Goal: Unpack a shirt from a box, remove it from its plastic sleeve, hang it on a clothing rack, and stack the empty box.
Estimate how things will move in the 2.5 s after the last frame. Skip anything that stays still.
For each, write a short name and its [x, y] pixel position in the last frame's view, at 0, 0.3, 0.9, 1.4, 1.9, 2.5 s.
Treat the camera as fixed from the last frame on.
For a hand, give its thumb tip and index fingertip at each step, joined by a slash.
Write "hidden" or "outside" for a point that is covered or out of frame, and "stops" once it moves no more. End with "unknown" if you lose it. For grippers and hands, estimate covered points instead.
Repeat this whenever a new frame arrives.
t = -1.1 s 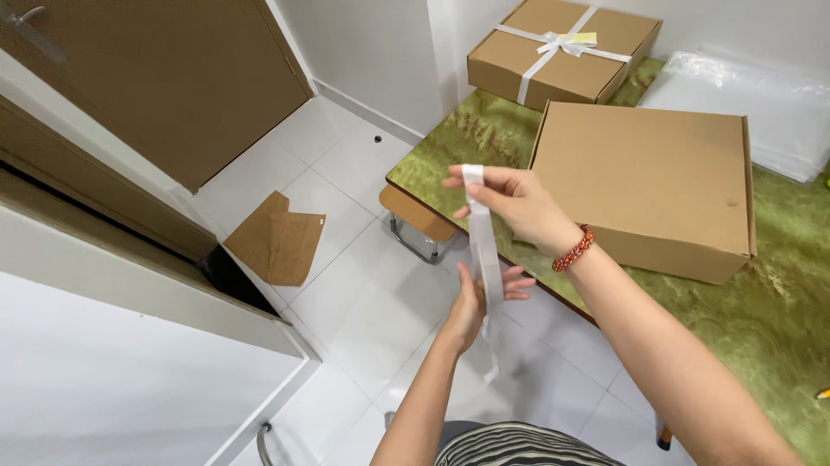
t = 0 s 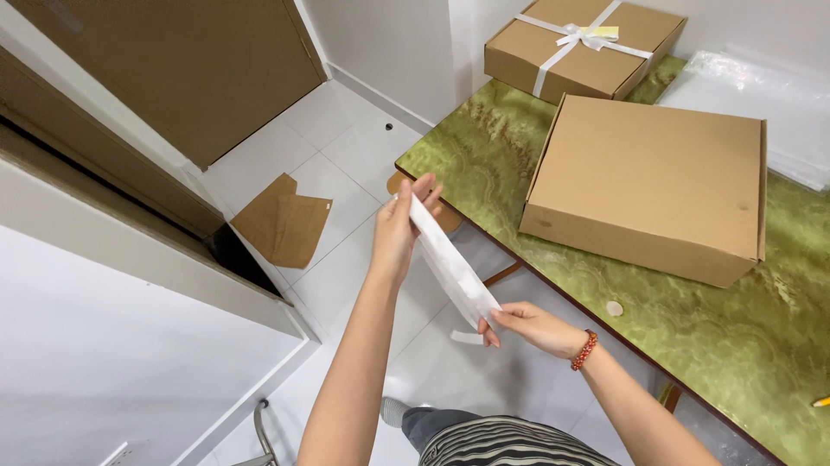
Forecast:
white ribbon: [451, 265] [464, 271] [552, 267] [698, 241] outside outside
left hand: [406, 179]/[431, 175] [377, 213]/[401, 208] [503, 260]/[558, 264] [628, 284]/[611, 298] [764, 339]/[736, 317] outside
right hand: [488, 311]/[478, 334] [516, 295]/[516, 320] [559, 218]/[530, 215] [788, 190]/[761, 184] outside outside

